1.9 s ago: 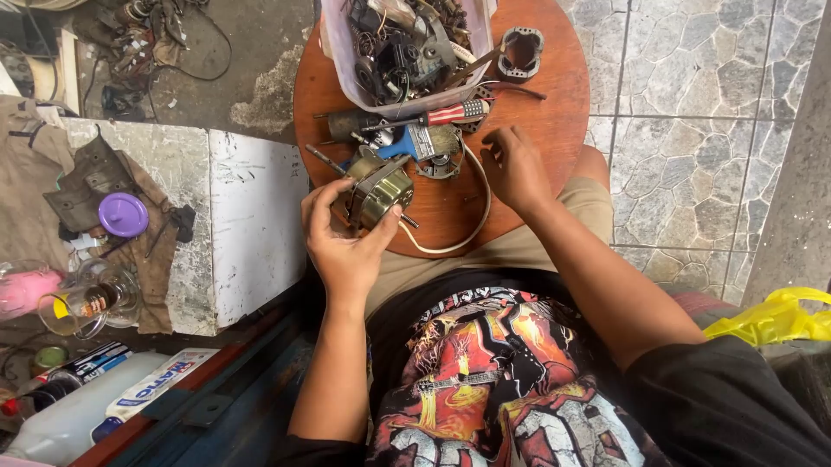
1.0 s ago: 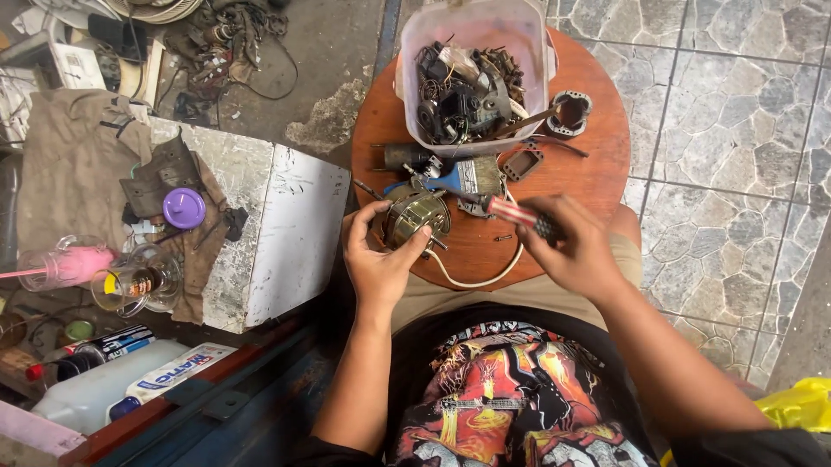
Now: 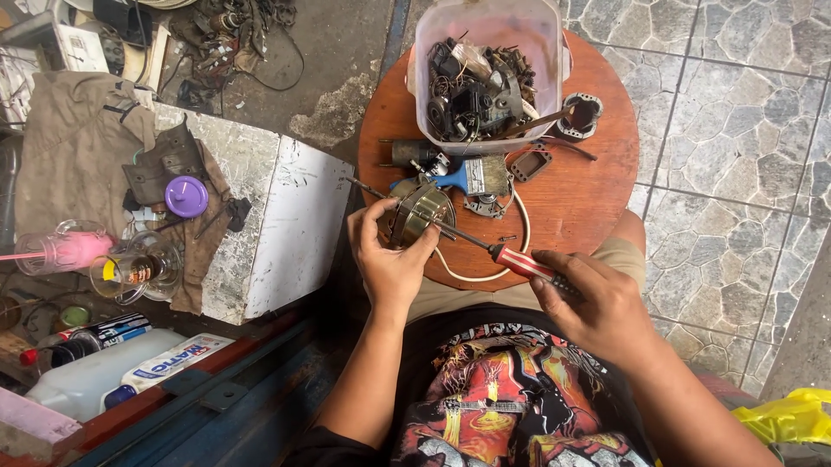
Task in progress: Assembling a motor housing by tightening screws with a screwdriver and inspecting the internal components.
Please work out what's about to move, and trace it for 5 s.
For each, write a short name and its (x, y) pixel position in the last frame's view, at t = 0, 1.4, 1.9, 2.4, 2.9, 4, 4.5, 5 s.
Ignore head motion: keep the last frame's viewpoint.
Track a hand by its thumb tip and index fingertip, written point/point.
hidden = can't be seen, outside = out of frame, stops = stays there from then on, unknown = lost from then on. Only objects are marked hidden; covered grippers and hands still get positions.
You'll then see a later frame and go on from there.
left hand: (435, 229)/(395, 205) (431, 229)/(395, 210) (435, 231)/(399, 213) (430, 224)/(392, 210) (424, 224)/(382, 206) (422, 228)/(379, 212) (425, 228)/(384, 210) (430, 225)/(392, 205)
right hand: (538, 280)/(535, 257) (527, 274)/(529, 262) (528, 269)/(533, 268) (521, 272)/(524, 263) (510, 291)/(527, 255) (518, 289)/(529, 257) (519, 275)/(522, 260) (508, 296)/(519, 256)

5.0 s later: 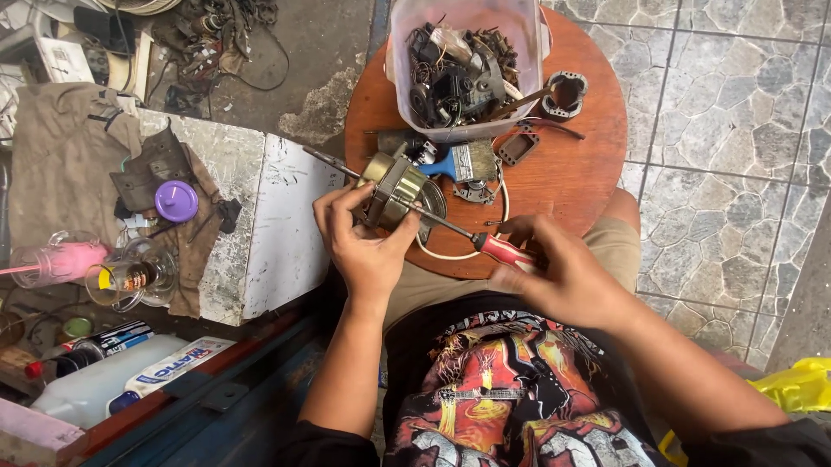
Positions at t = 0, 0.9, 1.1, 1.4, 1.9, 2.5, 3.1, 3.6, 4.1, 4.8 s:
brass-colored fan motor with shaft and white cord: (393, 189) (392, 192) (390, 187) (394, 193) (427, 202) (446, 215) (434, 209) (406, 207) (405, 209) (376, 209)
screwdriver with stars-and-stripes handle: (490, 245) (494, 238) (490, 243) (491, 245) (488, 191) (501, 180) (469, 177) (493, 226) (500, 231) (490, 245)
left hand: (413, 211)/(373, 192) (412, 212)/(372, 198) (410, 210)/(370, 196) (415, 214)/(375, 198) (446, 224)/(397, 192) (397, 217)/(364, 186) (410, 196)/(426, 183) (362, 192)/(371, 195) (379, 187)/(378, 193) (361, 202)/(348, 175)
right hand: (496, 278)/(504, 238) (497, 262)/(509, 236) (492, 282)/(504, 237) (505, 248)/(502, 265) (453, 254)/(486, 192) (457, 233)/(474, 195) (450, 230)/(468, 184) (504, 245)/(499, 218) (522, 241)/(513, 221) (500, 263)/(495, 249)

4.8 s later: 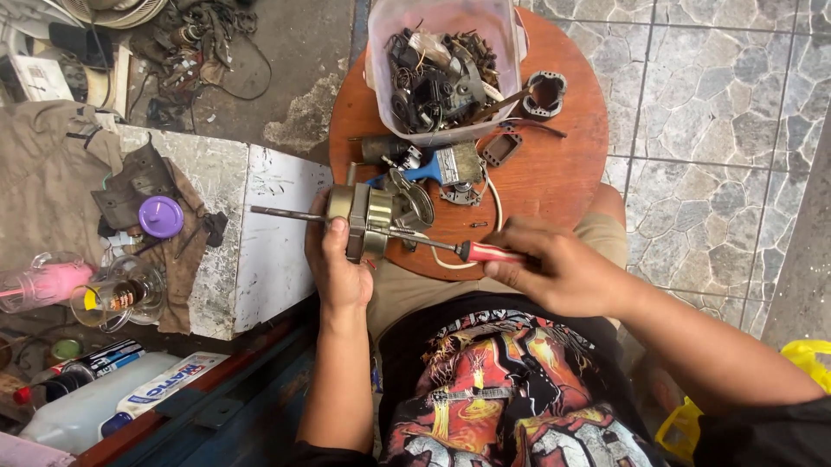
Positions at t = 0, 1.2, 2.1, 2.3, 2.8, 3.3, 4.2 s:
brass-colored fan motor with shaft and white cord: (360, 221) (386, 230) (387, 228) (387, 229) (387, 234) (393, 230) (392, 227)
screwdriver with stars-and-stripes handle: (474, 252) (496, 263) (489, 262) (494, 260) stops
left hand: (344, 215)/(329, 188) (369, 225)/(359, 193) (367, 217)/(361, 193) (368, 218)/(363, 193) (369, 222)/(365, 199) (374, 222)/(376, 198) (374, 222)/(373, 194)
right hand: (484, 269)/(479, 255) (505, 273)/(504, 256) (508, 285)/(516, 258) (510, 264)/(506, 260) (500, 300)/(505, 251) (508, 282)/(523, 256) (512, 282)/(502, 262)

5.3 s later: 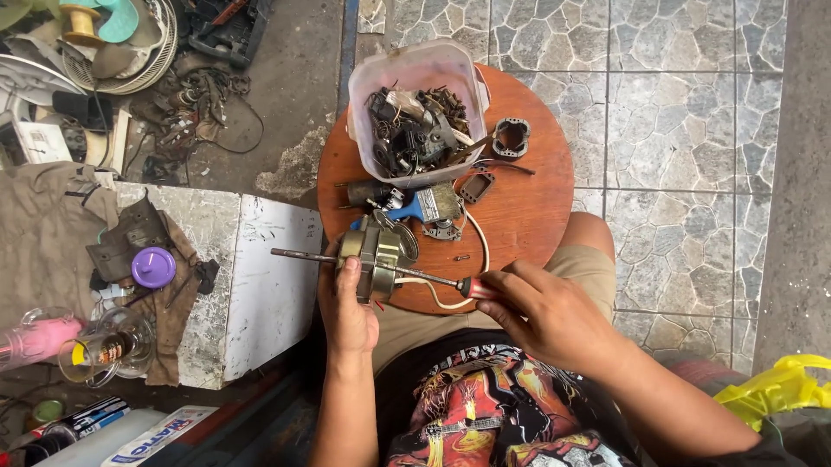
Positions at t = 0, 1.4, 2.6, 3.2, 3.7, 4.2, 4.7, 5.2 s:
screwdriver with stars-and-stripes handle: (473, 288) (478, 284) (455, 285) (459, 292) (455, 290) (466, 323) (446, 304) (490, 260)
left hand: (354, 255)/(342, 229) (349, 261)/(334, 234) (352, 261)/(340, 230) (360, 262)/(343, 230) (361, 267)/(344, 229) (369, 289)/(350, 231) (367, 271)/(340, 226) (373, 294)/(344, 226)
right hand: (484, 305)/(483, 284) (477, 303)/(480, 279) (473, 294)/(471, 274) (482, 297)/(484, 273) (475, 295)/(476, 276) (472, 330)/(466, 316) (464, 309)/(458, 278) (484, 283)/(479, 247)

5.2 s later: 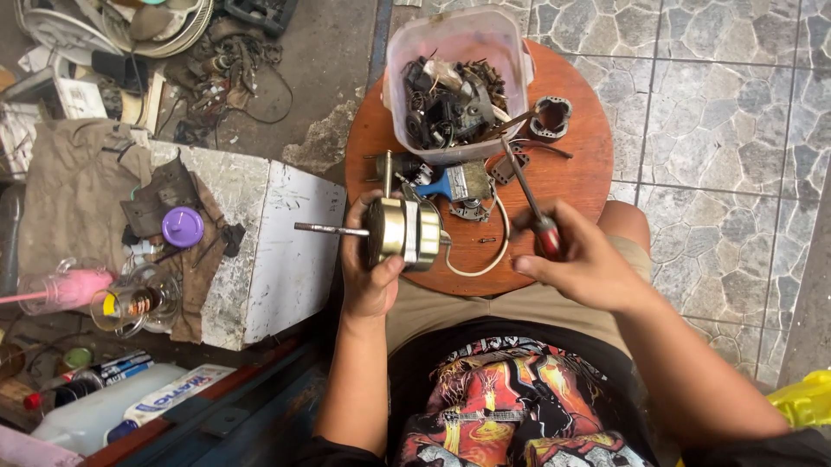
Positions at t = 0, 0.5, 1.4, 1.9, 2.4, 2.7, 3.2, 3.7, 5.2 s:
brass-colored fan motor with shaft and white cord: (404, 233) (443, 243) (405, 239) (440, 215) (468, 191) stops
screwdriver with stars-and-stripes handle: (544, 227) (513, 225) (495, 179) (513, 183) stops
small dark screw: (487, 240) hidden hidden hidden hidden (492, 222) (491, 220) (485, 256) (482, 250)
left hand: (406, 262)/(379, 193) (438, 286)/(418, 181) (415, 248)/(379, 208) (481, 233)/(431, 192) (483, 213)/(474, 170) (473, 225)/(471, 173) (475, 238)/(465, 170) (479, 264)/(485, 250) (475, 260)/(471, 239)
right hand: (519, 261)/(516, 224) (438, 286)/(445, 213) (493, 196)/(496, 179) (488, 246)/(492, 240) (512, 234)/(513, 231) (493, 227)/(496, 227) (494, 227)/(496, 227) (483, 273)/(482, 260) (485, 256)/(493, 247)

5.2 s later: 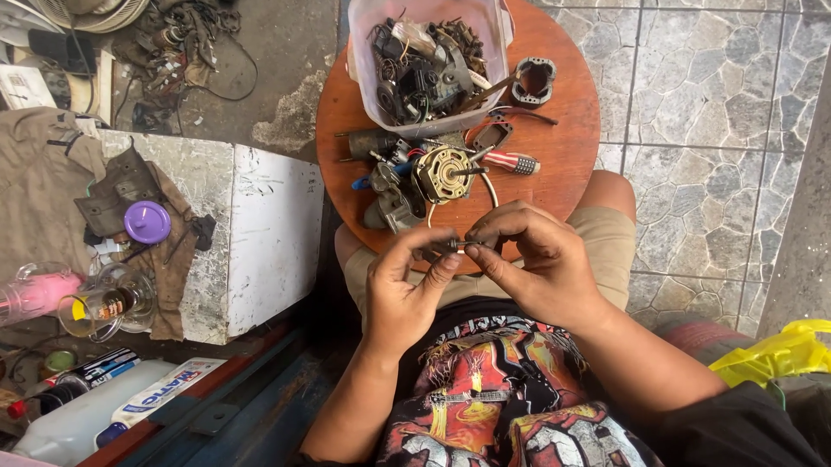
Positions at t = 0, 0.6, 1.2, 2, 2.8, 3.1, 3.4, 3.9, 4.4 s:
left hand: (456, 252)/(450, 229) (453, 247)/(451, 235) (454, 249)/(450, 240) (442, 256)/(445, 258) (446, 255)/(446, 257) (443, 252)/(444, 254) (444, 251)/(445, 250) (446, 252)/(447, 246) (442, 249)/(443, 242)
right hand: (466, 247)/(474, 236) (466, 251)/(476, 242) (466, 247)/(466, 243) (461, 256)/(464, 250) (460, 258)/(460, 252) (459, 248)/(457, 247) (462, 248)/(462, 252) (461, 246)/(461, 247) (458, 244)/(459, 240)

